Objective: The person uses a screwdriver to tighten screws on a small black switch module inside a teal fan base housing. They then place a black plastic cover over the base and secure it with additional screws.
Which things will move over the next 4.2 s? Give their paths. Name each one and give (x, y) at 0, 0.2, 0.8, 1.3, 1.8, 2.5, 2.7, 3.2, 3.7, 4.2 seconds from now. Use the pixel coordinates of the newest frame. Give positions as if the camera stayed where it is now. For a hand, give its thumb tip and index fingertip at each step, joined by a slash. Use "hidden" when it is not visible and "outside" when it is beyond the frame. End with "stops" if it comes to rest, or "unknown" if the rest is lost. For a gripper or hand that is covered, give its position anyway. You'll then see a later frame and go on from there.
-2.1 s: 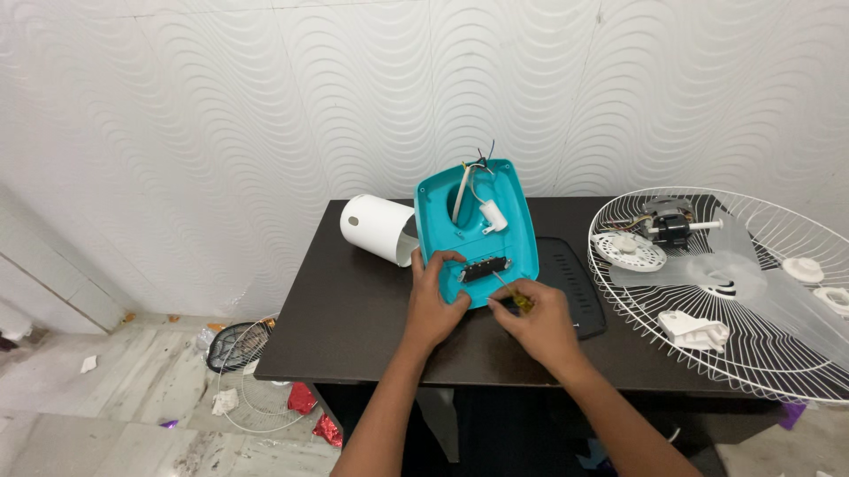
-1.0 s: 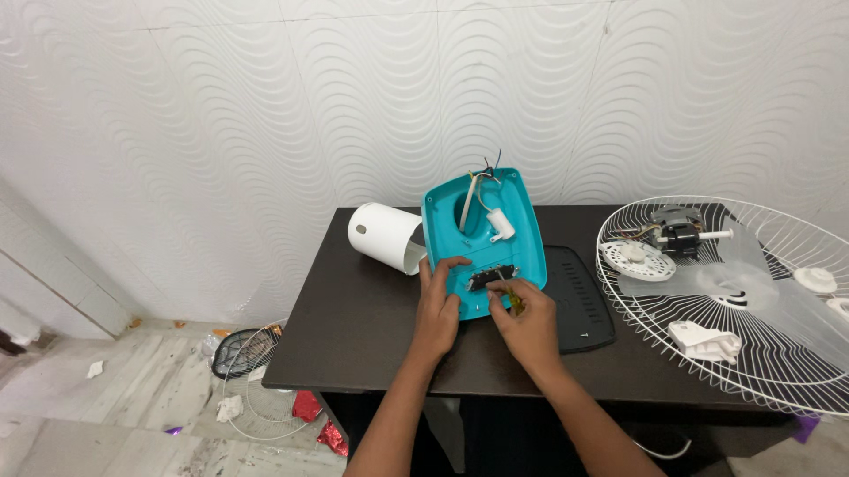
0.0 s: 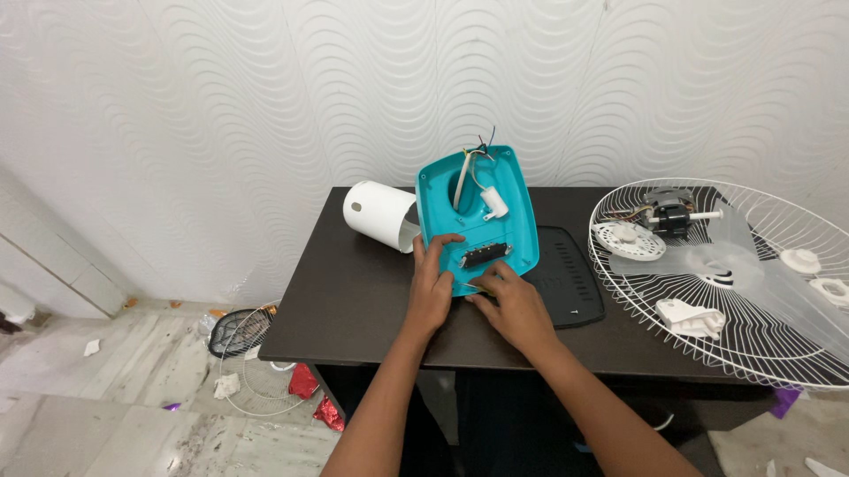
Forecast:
yellow-handled screwdriver: (482, 290) (482, 291) (489, 295) (500, 295) (489, 277) (487, 276) (486, 281) (486, 288) (484, 285) (463, 280)
right hand: (469, 300)/(474, 284) (470, 299)/(473, 285) (468, 301)/(473, 287) (480, 291)/(479, 277) (464, 270)/(466, 263) (466, 269)/(468, 265) (465, 270)/(469, 263) (464, 281)/(464, 265) stops

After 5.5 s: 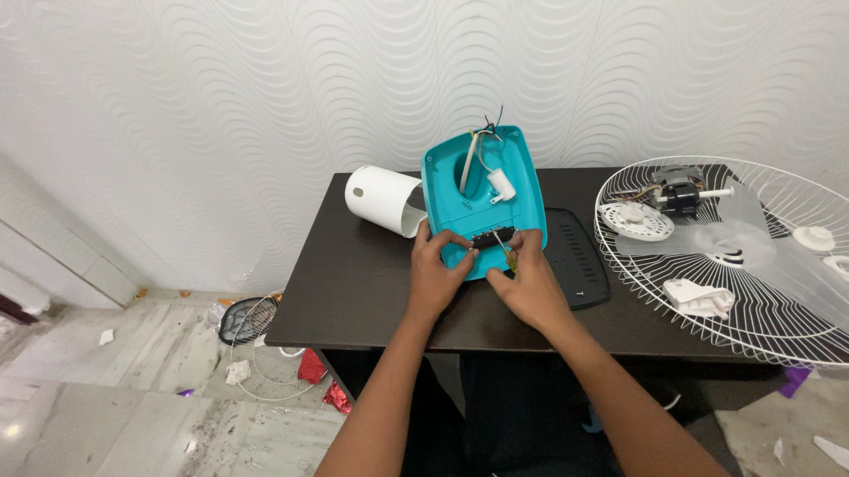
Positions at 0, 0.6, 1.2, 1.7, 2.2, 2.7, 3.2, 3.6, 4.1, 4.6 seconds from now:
yellow-handled screwdriver: (509, 257) (504, 259) (503, 264) (499, 261) (494, 260) stops
right hand: (493, 267)/(517, 243) (503, 266)/(504, 249) (496, 271)/(493, 259) (496, 267)/(493, 257) (493, 266)/(491, 255) (493, 266)/(505, 259) (492, 269)/(506, 258) (496, 267)/(506, 249) stops

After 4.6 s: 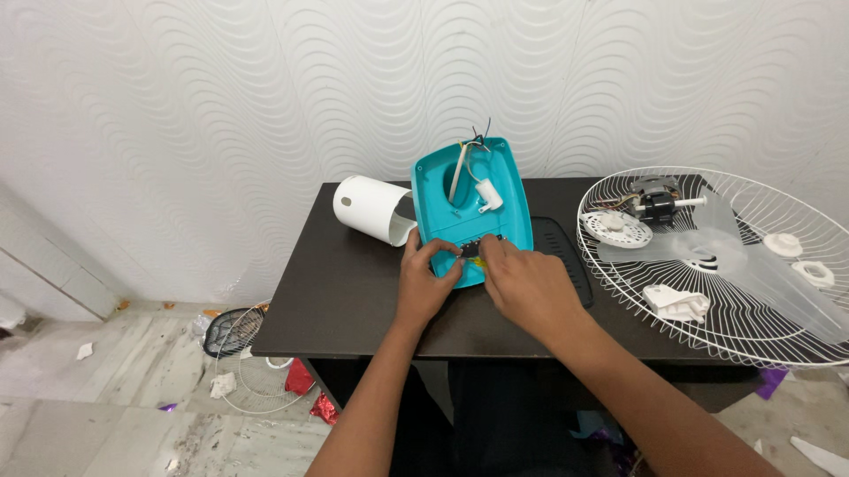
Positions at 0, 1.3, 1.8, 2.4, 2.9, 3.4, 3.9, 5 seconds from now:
right hand: (484, 270)/(495, 256) (481, 277)/(495, 259) (482, 274)/(495, 256) (486, 275)/(494, 256) (486, 269)/(494, 257) (471, 267)/(493, 263) (472, 267)/(491, 270) (479, 262)/(482, 243)

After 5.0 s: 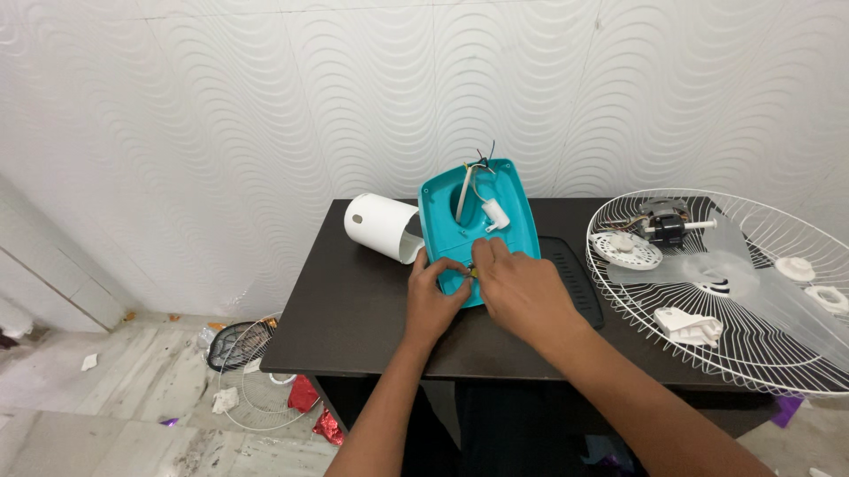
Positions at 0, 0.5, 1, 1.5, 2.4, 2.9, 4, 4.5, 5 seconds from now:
right hand: (487, 280)/(490, 262) (484, 285)/(505, 286) (496, 293)/(499, 285) (481, 290)/(498, 292) (487, 293)/(487, 281) (475, 284)/(498, 278) (483, 291)/(507, 295) (498, 298)/(498, 294) (479, 288)/(493, 297)

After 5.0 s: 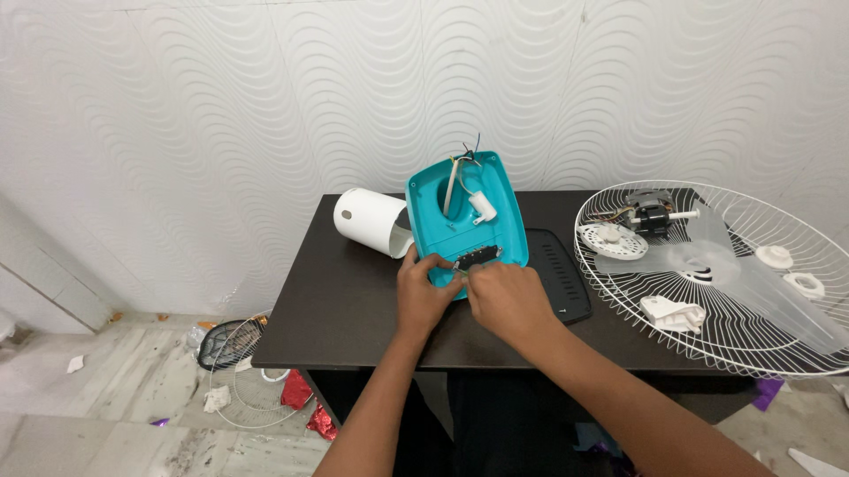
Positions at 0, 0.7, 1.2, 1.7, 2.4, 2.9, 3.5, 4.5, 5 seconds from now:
yellow-handled screwdriver: (466, 273) (535, 272) (525, 275) (529, 279) (519, 275) (518, 272) (524, 275) (482, 282) (472, 279)
left hand: (461, 277)/(449, 269) (456, 270)/(446, 270) (458, 269)/(445, 271) (463, 265)/(443, 275) (477, 288)/(462, 266) (476, 288)/(463, 266) (477, 288)/(462, 264) (469, 283)/(454, 269) (464, 283)/(448, 273)
right hand: (469, 281)/(484, 289) (533, 281)/(535, 263) (531, 288)/(530, 267) (530, 287)/(537, 269) (525, 291)/(524, 273) (524, 283)/(526, 272) (527, 278)/(530, 273) (488, 293)/(485, 279) (472, 289)/(479, 277)

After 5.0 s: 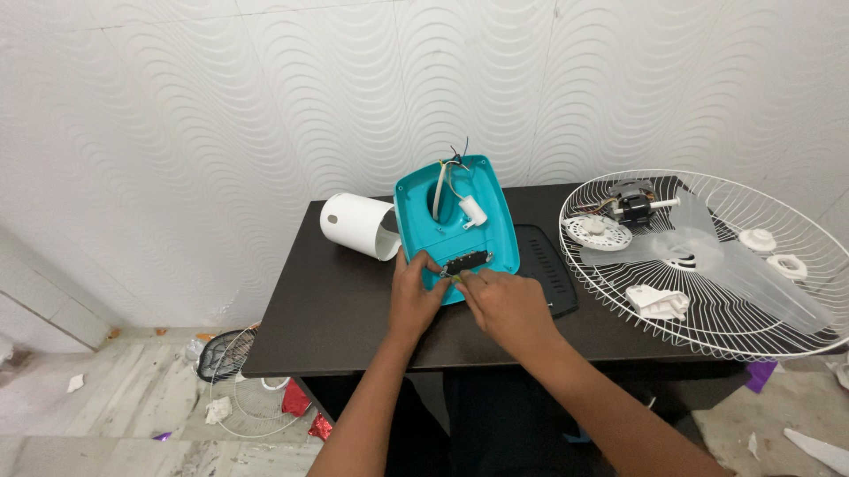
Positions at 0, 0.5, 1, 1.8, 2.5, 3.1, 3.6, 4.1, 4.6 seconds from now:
yellow-handled screwdriver: (456, 278) (449, 275) (481, 283) (518, 266) (508, 262) (515, 261) hidden hidden hidden
left hand: (451, 282)/(434, 273) (449, 280)/(435, 273) (455, 279)/(433, 270) (461, 282)/(449, 257) (461, 285)/(451, 257) (462, 286)/(450, 257) (439, 265)/(437, 250) (426, 255)/(428, 234) (411, 252)/(420, 229)
right hand: (457, 289)/(464, 276) (449, 279)/(466, 292) (475, 290)/(478, 275) (518, 272)/(516, 259) (503, 265)/(511, 261) (504, 265)/(513, 261) (546, 280)/(548, 273) (519, 255)/(529, 254) (469, 236)/(467, 195)

